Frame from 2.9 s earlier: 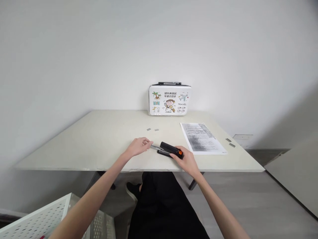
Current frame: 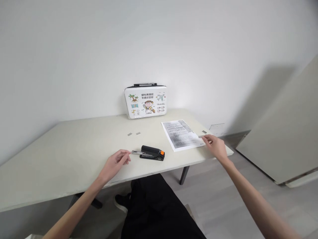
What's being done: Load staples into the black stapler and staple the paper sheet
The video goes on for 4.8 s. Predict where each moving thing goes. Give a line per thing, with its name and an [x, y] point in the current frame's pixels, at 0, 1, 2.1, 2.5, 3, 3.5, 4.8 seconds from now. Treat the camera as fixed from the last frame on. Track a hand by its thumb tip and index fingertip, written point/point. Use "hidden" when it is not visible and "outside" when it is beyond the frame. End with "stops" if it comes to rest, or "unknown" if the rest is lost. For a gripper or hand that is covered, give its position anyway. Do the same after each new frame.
black stapler with orange button: [152, 153] [151, 153] [145, 160] [137, 157] [119, 149] [119, 149] [121, 147]
left hand: [130, 154]/[131, 156] [137, 160]/[139, 152] [144, 164]/[141, 162] [136, 161]/[133, 159] [119, 153]/[113, 152] [117, 152]/[112, 156] [119, 147]/[117, 147]
right hand: [202, 138]/[202, 139] [162, 158]/[160, 151] [157, 162]/[153, 151] [179, 150]/[176, 143] [183, 147]/[183, 141] [183, 147]/[184, 141] [171, 147]/[168, 141]

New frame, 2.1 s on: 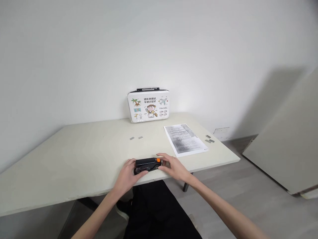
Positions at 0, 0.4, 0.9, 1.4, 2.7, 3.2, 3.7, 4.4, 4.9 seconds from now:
black stapler with orange button: [148, 165] [140, 162] [122, 153] [122, 153] [124, 150] [146, 142] [146, 140] [147, 135] [148, 135]
left hand: [147, 169]/[143, 167] [138, 166]/[135, 164] [121, 157]/[116, 156] [120, 157]/[114, 160] [122, 151]/[120, 151] [145, 146]/[145, 145] [133, 142]/[133, 139] [133, 138]/[132, 140] [133, 138]/[131, 140]
right hand: [159, 167]/[156, 156] [183, 155]/[180, 148] [186, 152]/[187, 145] [187, 152]/[188, 146] [174, 152]/[171, 146] [149, 147]/[146, 143] [150, 147]/[149, 143] [154, 139]/[152, 138] [158, 134]/[156, 136]

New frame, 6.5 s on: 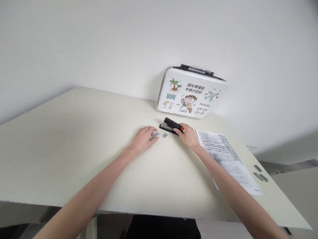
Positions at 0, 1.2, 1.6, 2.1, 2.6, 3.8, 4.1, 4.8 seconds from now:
black stapler with orange button: [172, 126] [157, 121] stops
printed paper sheet: [225, 159] [188, 181] [161, 175] [151, 168] [149, 165] stops
left hand: [157, 137]/[157, 133] [151, 128]/[152, 127] [145, 123]/[145, 123] [143, 126]/[142, 125] [145, 130]/[143, 126] [140, 123]/[139, 125] stops
right hand: [175, 128]/[176, 127] [188, 182]/[184, 166] [157, 172]/[156, 159] [151, 164]/[149, 154] [182, 148]/[177, 143] [187, 143]/[182, 145] stops

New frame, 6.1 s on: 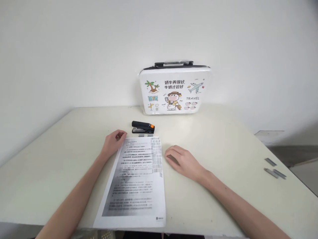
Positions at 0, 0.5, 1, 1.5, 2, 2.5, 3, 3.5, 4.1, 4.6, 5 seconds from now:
black stapler with orange button: [143, 127] [143, 127] [143, 127] [145, 122] [185, 147] [186, 152] stops
silver staple strip: [150, 135] [150, 135] [150, 135] [150, 135] [150, 135] [150, 135] [150, 135] [150, 135] [150, 135] [150, 135] [156, 139]
left hand: [126, 134]/[126, 135] [126, 135]/[126, 136] [137, 127]/[135, 119] [148, 126]/[143, 124] [186, 150]/[179, 145] [184, 157]/[179, 149] [176, 156]/[173, 153] [171, 155]/[168, 154] [158, 159]/[158, 147] [151, 136]/[150, 132] [158, 134]/[158, 136]
right hand: [168, 157]/[165, 160] [168, 159]/[165, 161] [168, 159]/[165, 162] [172, 152]/[170, 153] [196, 130]/[191, 135] [193, 136]/[191, 139] [192, 136]/[190, 139] [190, 141]/[187, 147] [189, 142]/[189, 151] [190, 139]/[188, 151] [191, 139]/[188, 150]

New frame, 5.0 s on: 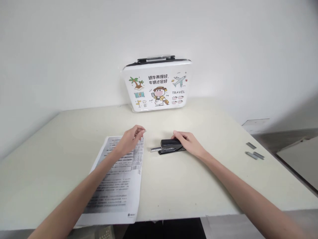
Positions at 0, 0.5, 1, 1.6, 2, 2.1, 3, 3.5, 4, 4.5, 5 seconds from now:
black stapler with orange button: [172, 146] [171, 145] [171, 145] [171, 145] [170, 151] [169, 154] [167, 159] [167, 159] [169, 157] stops
printed paper sheet: [116, 175] [116, 175] [116, 175] [116, 175] [116, 175] [116, 175] [116, 175] [122, 180] [138, 176] [138, 177] [142, 177]
silver staple strip: [143, 135] [150, 141] [154, 147] [154, 149] [158, 160] hidden hidden hidden hidden hidden hidden
left hand: [144, 131]/[144, 132] [149, 141]/[153, 143] [154, 148]/[156, 148] [154, 152]/[155, 149] [158, 165]/[157, 162] [162, 168]/[158, 162] [121, 221]/[131, 180] [136, 210]/[151, 190] [153, 210]/[170, 190] [159, 177]/[159, 155] [169, 174]/[164, 149]
right hand: [173, 131]/[173, 143] [173, 131]/[173, 143] [173, 131]/[172, 143] [172, 132]/[173, 144] [170, 134]/[170, 143] [168, 137]/[168, 146] [166, 144]/[167, 152] [167, 144]/[168, 153] [167, 144]/[168, 152] [167, 142]/[169, 151] [167, 147]/[163, 151]

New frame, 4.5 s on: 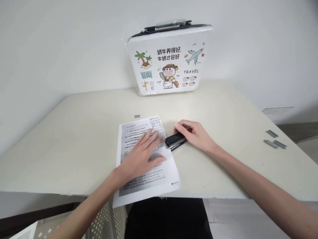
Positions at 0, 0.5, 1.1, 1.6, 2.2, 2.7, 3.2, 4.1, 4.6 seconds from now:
black stapler with orange button: [176, 140] [176, 140] [167, 144] [165, 146] [164, 146] [164, 146] [165, 145] [164, 145] hidden
printed paper sheet: [144, 157] [147, 158] [147, 161] [149, 163] [148, 163] stops
left hand: [164, 159]/[165, 138] [175, 157]/[171, 133] [174, 156]/[169, 134] [173, 157]/[167, 135] [173, 156]/[166, 135] [172, 156]/[166, 135] [172, 155]/[167, 134] [172, 154]/[167, 135] [172, 156]/[166, 137]
right hand: [175, 125]/[176, 134] [174, 130]/[170, 134] [160, 132]/[155, 129] [158, 135]/[155, 133] [157, 135]/[156, 133] [158, 134]/[156, 133] [161, 132]/[157, 133] [159, 135]/[157, 134] [158, 137]/[155, 133]

